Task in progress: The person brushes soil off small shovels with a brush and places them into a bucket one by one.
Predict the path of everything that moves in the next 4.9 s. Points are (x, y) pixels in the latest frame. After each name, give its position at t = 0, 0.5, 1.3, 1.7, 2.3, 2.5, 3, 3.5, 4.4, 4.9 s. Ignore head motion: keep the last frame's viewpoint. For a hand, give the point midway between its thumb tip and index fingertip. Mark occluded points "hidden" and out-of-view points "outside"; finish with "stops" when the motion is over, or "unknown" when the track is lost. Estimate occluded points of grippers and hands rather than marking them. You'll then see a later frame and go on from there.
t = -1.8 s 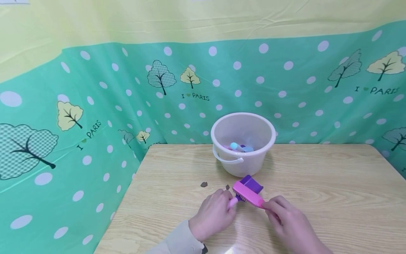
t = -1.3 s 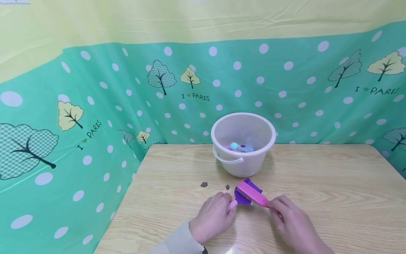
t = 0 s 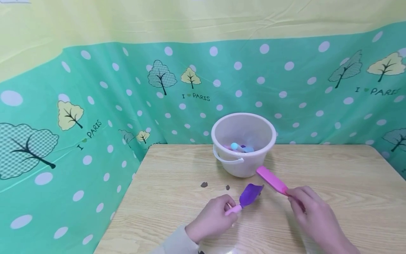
pink cleaning brush: (278, 185) (272, 187) (256, 195) (255, 197) (266, 192) (268, 192) (275, 189) (261, 194) (271, 193) (275, 191)
left hand: (234, 216) (239, 220) (243, 220) (243, 220) (242, 222) (242, 223) (242, 223) (244, 222) (243, 225) (241, 226)
right hand: (288, 199) (283, 201) (265, 209) (265, 211) (277, 206) (279, 205) (284, 202) (273, 209) (282, 207) (284, 204)

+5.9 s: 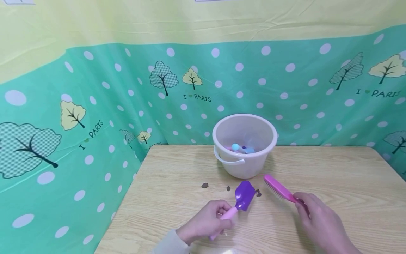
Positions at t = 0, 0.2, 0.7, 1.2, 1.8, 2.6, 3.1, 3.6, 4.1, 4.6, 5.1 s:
purple toy shovel with pink handle: (239, 205) (232, 202) (213, 195) (198, 186) (188, 166) (202, 138) (219, 132) (235, 132) (238, 137) (246, 139) hidden
pink cleaning brush: (284, 192) (286, 191) (290, 189) (292, 195) (301, 190) (308, 183) (311, 181) (307, 179) (303, 180) (301, 182) (298, 183)
left hand: (232, 223) (226, 218) (208, 208) (193, 199) (181, 179) (195, 148) (213, 139) (230, 139) (235, 144) (240, 145) (249, 147)
right hand: (296, 202) (298, 202) (304, 201) (300, 207) (312, 202) (320, 196) (320, 193) (317, 190) (312, 190) (308, 192) (305, 199)

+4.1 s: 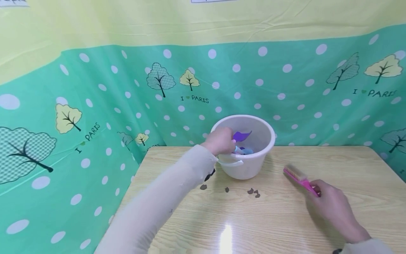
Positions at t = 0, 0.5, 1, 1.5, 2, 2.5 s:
pink cleaning brush: (301, 181) (299, 182) (296, 184) stops
left hand: (233, 145) (238, 146) (247, 148) stops
right hand: (311, 190) (306, 193) (303, 199) (300, 202) stops

